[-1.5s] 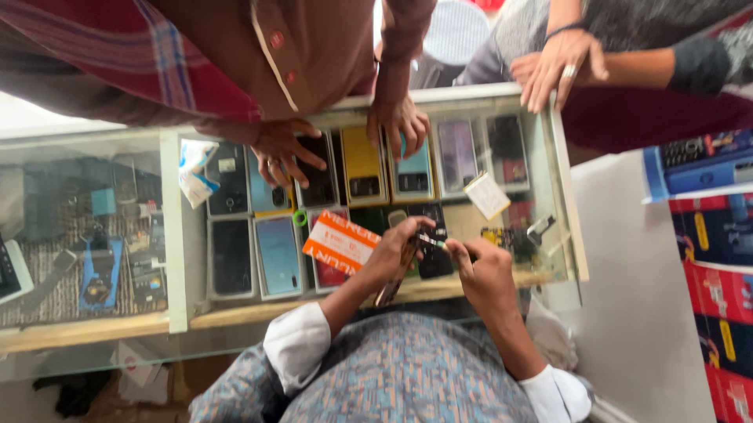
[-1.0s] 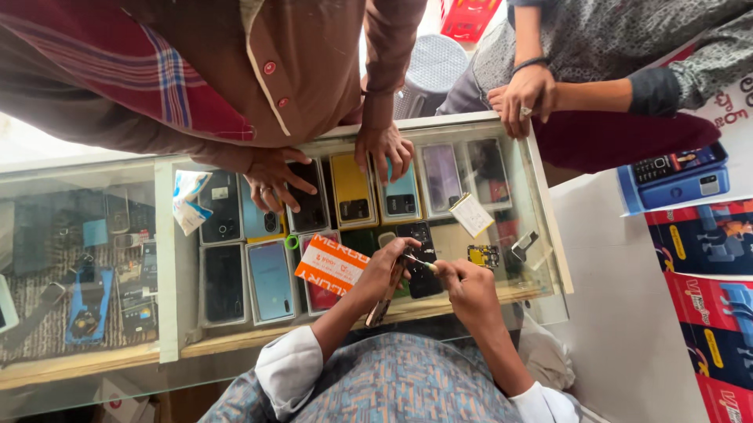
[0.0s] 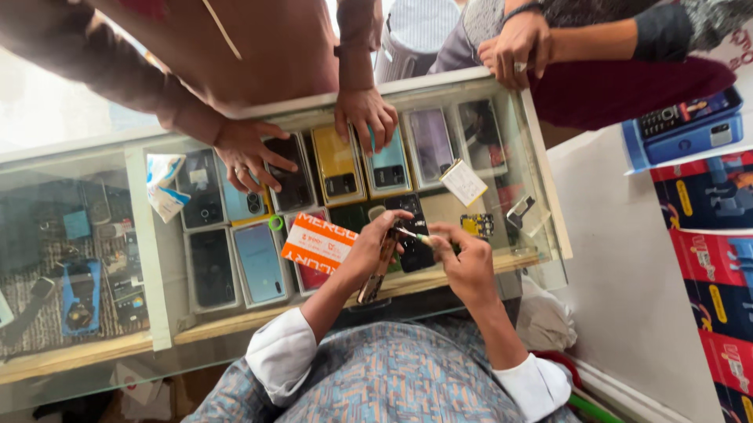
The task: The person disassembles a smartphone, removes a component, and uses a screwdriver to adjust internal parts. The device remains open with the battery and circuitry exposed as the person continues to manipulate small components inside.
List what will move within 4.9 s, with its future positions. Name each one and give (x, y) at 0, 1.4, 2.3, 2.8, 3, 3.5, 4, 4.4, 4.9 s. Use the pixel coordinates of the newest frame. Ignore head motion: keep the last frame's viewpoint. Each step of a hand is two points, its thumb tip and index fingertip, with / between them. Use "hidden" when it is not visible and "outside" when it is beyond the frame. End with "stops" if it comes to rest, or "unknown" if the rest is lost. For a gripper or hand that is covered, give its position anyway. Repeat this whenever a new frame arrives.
green-handled screwdriver: (433, 241) (435, 242) (451, 250) (429, 238) (430, 237) stops
left hand: (388, 213)/(410, 219) (373, 203)/(397, 211) (375, 200)/(418, 219) (379, 203)/(419, 237) (381, 201)/(420, 231) (388, 208)/(412, 232) stops
right hand: (427, 239)/(436, 224) (421, 245)/(430, 232) (439, 244)/(446, 237) (417, 234)/(422, 225) (419, 232)/(423, 225) (421, 234)/(427, 222) (418, 231)/(429, 228) (423, 235)/(429, 227) (421, 235)/(431, 212)

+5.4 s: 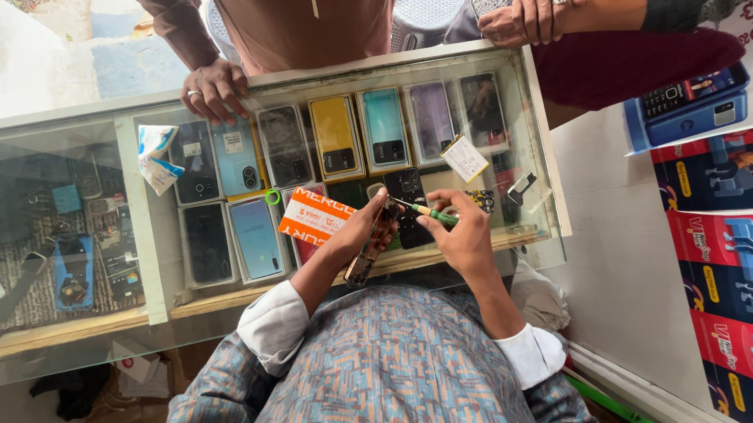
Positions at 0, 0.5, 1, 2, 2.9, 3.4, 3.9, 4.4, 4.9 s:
opened smartphone: (372, 241) (372, 241) (368, 239) (385, 207) (378, 229) (382, 234) (372, 243) (379, 237) (392, 233)
green-handled screwdriver: (434, 214) (433, 214) (441, 219) (439, 198) (423, 197) (426, 200) (432, 211) (432, 212) (427, 215)
left hand: (382, 188)/(405, 213) (384, 188)/(404, 213) (383, 185)/(398, 206) (403, 210)/(379, 174) (396, 211)/(393, 189) (395, 215)/(400, 199) (367, 212)/(405, 201) (387, 205)/(407, 190) (392, 196)/(425, 192)
right hand: (418, 215)/(429, 196) (423, 211)/(427, 204) (430, 218)/(437, 211) (430, 197)/(434, 183) (401, 201)/(402, 198) (405, 204)/(408, 206) (420, 207)/(428, 209) (438, 211)/(433, 204) (435, 210)/(428, 208)

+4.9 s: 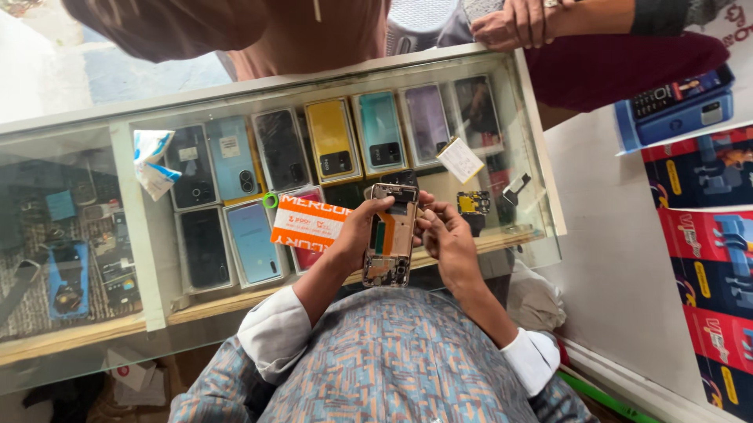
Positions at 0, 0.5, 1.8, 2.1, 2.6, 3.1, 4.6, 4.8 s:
opened smartphone: (389, 235) (373, 225) (389, 236) (394, 238) (398, 242) (395, 240) (380, 236) (381, 236)
green-handled screwdriver: (424, 216) (420, 212) (434, 220) (433, 221) (459, 239) (443, 238) (442, 229) (442, 228)
left hand: (389, 198)/(421, 194) (366, 190)/(401, 177) (386, 201)/(421, 190) (394, 208)/(426, 198) (411, 205)/(430, 188) (410, 203)/(425, 191) (406, 210)/(409, 204) (404, 211)/(408, 204)
right hand: (432, 212)/(425, 209) (456, 231)/(452, 222) (433, 224)/(448, 221) (435, 221)/(429, 208) (455, 243)/(457, 228) (435, 239)/(440, 226) (432, 235)/(449, 206) (430, 230)/(445, 205)

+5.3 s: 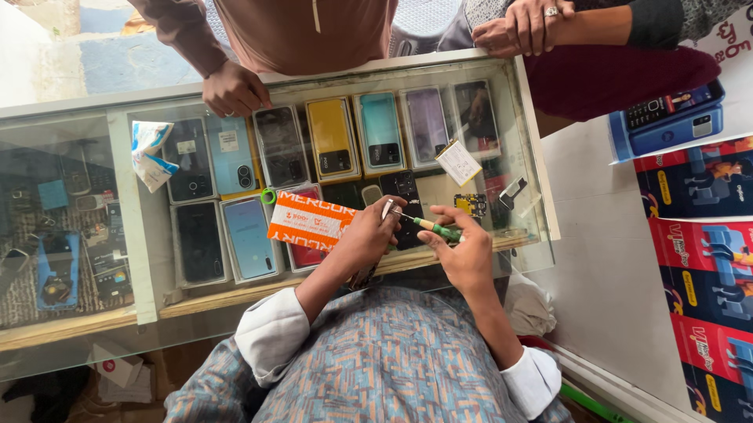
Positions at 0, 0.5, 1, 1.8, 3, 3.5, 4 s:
opened smartphone: (374, 240) (373, 242) (390, 216) (390, 212) (394, 252) (394, 247) (386, 257)
green-handled screwdriver: (434, 228) (437, 231) (445, 228) (432, 211) hidden hidden hidden
left hand: (398, 210)/(404, 205) (397, 214)/(401, 207) (398, 229)/(386, 187) (398, 220)/(378, 176) (406, 233)/(410, 210) (405, 235)/(402, 191) (403, 238)/(414, 222)
right hand: (422, 234)/(433, 212) (427, 230)/(433, 222) (445, 228)/(444, 216) (428, 215)/(432, 198) (404, 211)/(402, 202) (401, 207)/(404, 200) (405, 212)/(410, 203)

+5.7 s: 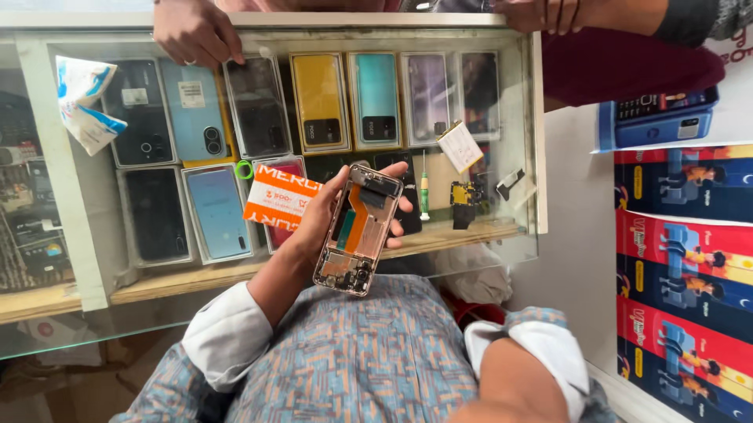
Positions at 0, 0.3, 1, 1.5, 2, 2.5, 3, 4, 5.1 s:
opened smartphone: (358, 229) (362, 229) (376, 231) (378, 231) (382, 233) (381, 234) (381, 231) (383, 238) (392, 241)
left hand: (347, 162)/(404, 164) (349, 162)/(409, 164) (368, 170)/(411, 183) (372, 169)/(412, 187) (381, 176)/(411, 205) (379, 174)/(409, 205) (383, 174)/(404, 193) (365, 184)/(427, 178) (385, 175)/(434, 184)

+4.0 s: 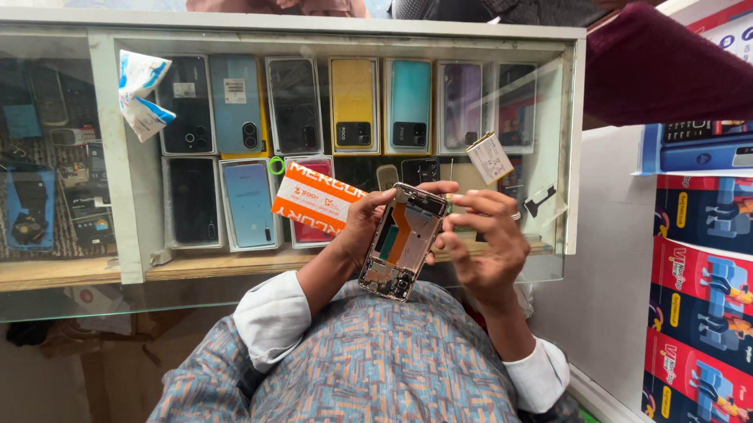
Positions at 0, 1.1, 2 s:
left hand: (390, 187)/(452, 186) (410, 179)/(458, 193) (422, 185)/(446, 197)
right hand: (447, 228)/(455, 218) (468, 223)/(478, 201) (427, 205)/(437, 186)

